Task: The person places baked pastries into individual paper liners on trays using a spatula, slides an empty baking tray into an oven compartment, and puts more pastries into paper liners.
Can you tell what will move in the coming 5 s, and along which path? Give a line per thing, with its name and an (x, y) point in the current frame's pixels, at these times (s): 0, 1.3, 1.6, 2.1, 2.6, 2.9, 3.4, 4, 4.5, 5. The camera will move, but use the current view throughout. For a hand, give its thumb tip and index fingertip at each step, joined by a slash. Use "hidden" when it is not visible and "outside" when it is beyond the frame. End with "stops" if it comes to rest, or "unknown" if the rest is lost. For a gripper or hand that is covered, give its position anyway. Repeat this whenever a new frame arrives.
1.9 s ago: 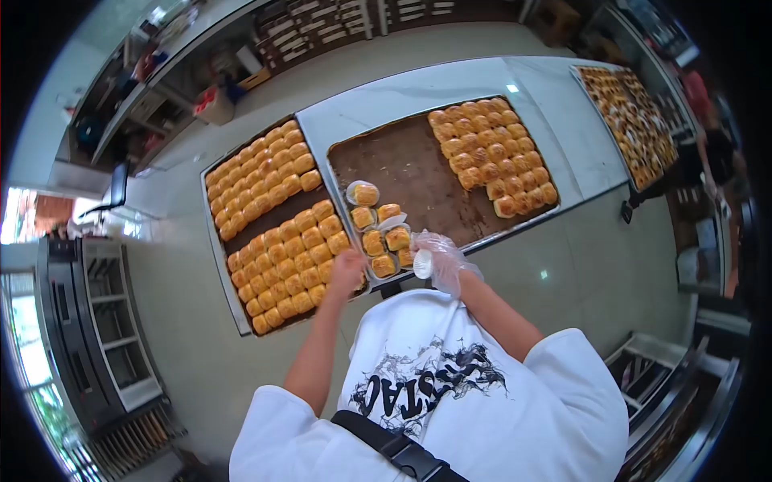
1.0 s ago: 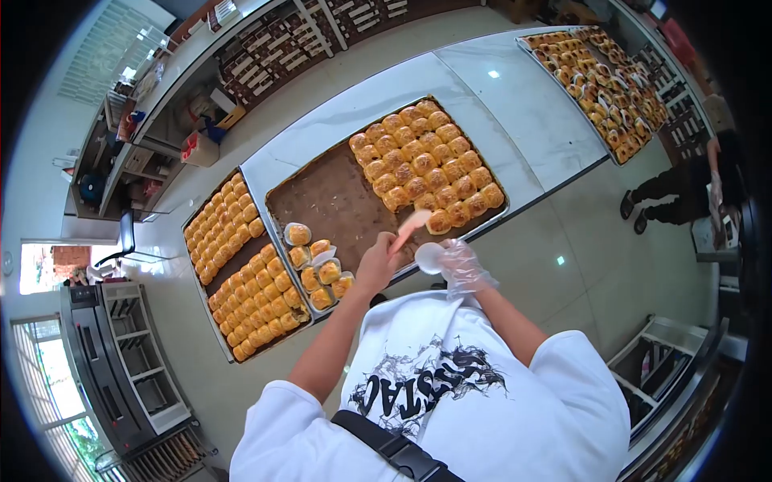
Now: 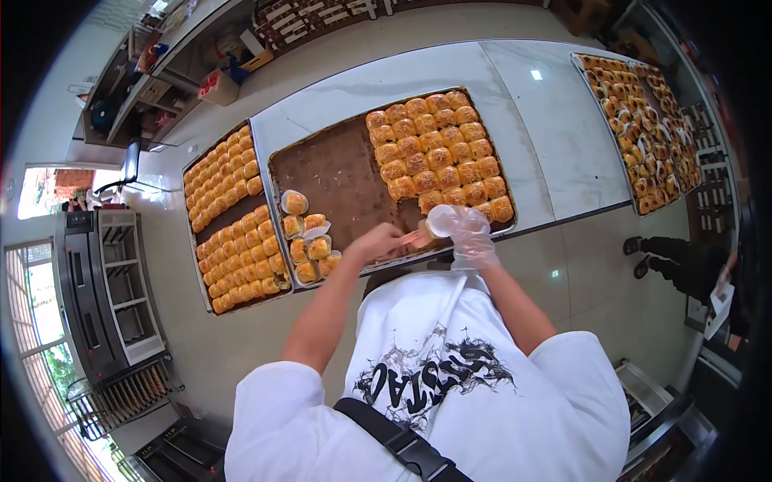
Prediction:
orange spatula: (408, 239) (355, 225) (410, 212) (437, 210) (443, 216) (437, 224) (421, 250) (312, 273) (369, 227) (412, 202)
stack of white paper liners: (443, 221) (379, 249) (425, 249) (458, 246) (492, 232) (484, 222) (458, 221) (426, 242) (391, 265) (462, 228)
golden baked pastry: (423, 233) (345, 244) stops
golden baked pastry: (461, 219) (461, 219) (461, 219) (461, 219) (460, 219) (462, 225) (440, 232) (359, 258) stops
left hand: (406, 242)/(400, 252) (377, 252)/(365, 245) (419, 243)/(409, 229) (425, 233)/(422, 219) (426, 231)/(431, 222) (421, 233)/(419, 239) (419, 257)/(425, 258) (324, 293)/(325, 287) (387, 256)/(370, 243) (391, 218)/(394, 214)
right hand: (451, 219)/(454, 214) (363, 226)/(366, 226) (417, 222)/(422, 216) (467, 247)/(467, 242) (495, 235)/(496, 233) (489, 226)/(489, 225) (468, 221)/(471, 218) (330, 254)/(329, 226) (375, 244)/(378, 240) (471, 228)/(470, 225)

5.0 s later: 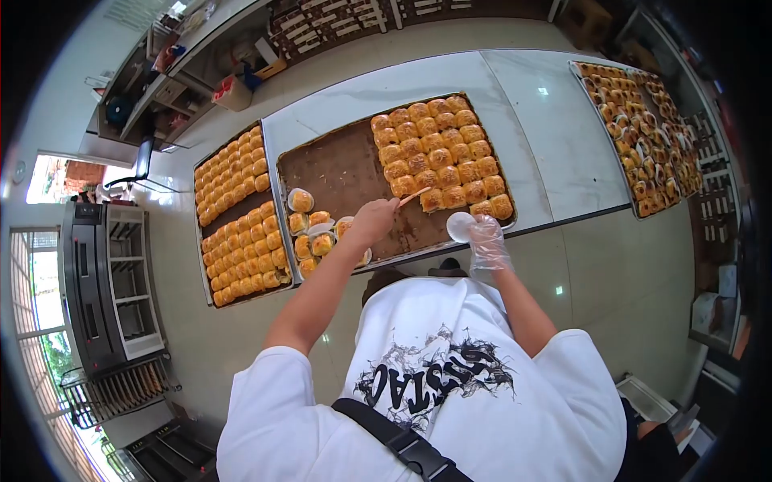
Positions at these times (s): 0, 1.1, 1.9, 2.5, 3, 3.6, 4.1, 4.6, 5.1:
orange spatula: (411, 196) (423, 229) (390, 236) (412, 224) (404, 224) (363, 241) (292, 247) (294, 257) (312, 241)
stack of white paper liners: (461, 227) (444, 206) (430, 209) (456, 215) (456, 212) (406, 201) (381, 215) (354, 230) (327, 246)
golden baked pastry: (432, 200) (435, 212) (419, 231) (424, 228) (437, 225) stops
golden baked pastry: (454, 196) (455, 195) (414, 208) (409, 212) (408, 212) (381, 216) (307, 204) (294, 201) (314, 206)
left hand: (390, 212)/(394, 208) (420, 234)/(423, 236) (376, 251)/(378, 250) (395, 243)/(399, 231) (394, 239)/(399, 244) (359, 250)/(365, 253) (298, 264)/(303, 258) (298, 273)/(303, 268) (323, 242)/(322, 245)
right hand: (470, 226)/(469, 223) (443, 206)/(449, 206) (432, 211)/(434, 206) (458, 215)/(459, 212) (458, 211)/(457, 211) (413, 197)/(418, 192) (298, 210)/(305, 189) (283, 206)/(293, 189) (314, 227)/(313, 226)

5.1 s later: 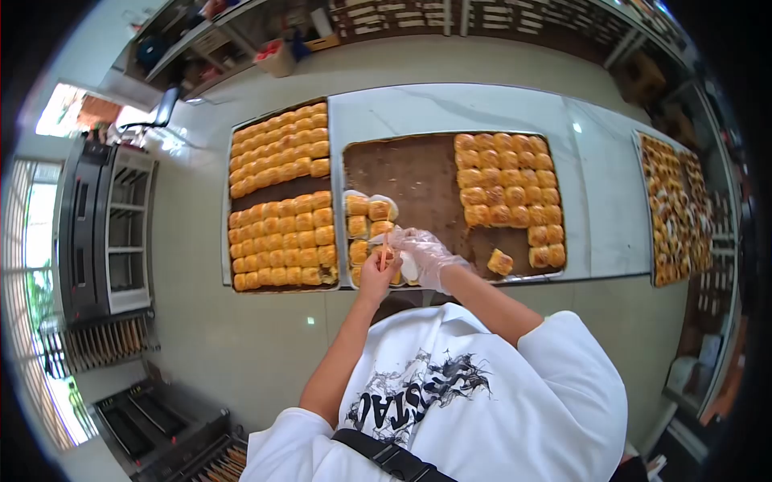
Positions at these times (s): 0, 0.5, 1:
orange spatula: (385, 253) (455, 246) (464, 274)
stack of white paper liners: (408, 265) (483, 268) (501, 250)
golden baked pastry: (499, 261) (499, 261) (476, 258)
left hand: (400, 258)/(393, 259) (446, 271)/(443, 258) (460, 281)/(464, 284)
right hand: (397, 242)/(395, 240) (497, 269)/(496, 265) (509, 255)/(508, 250)

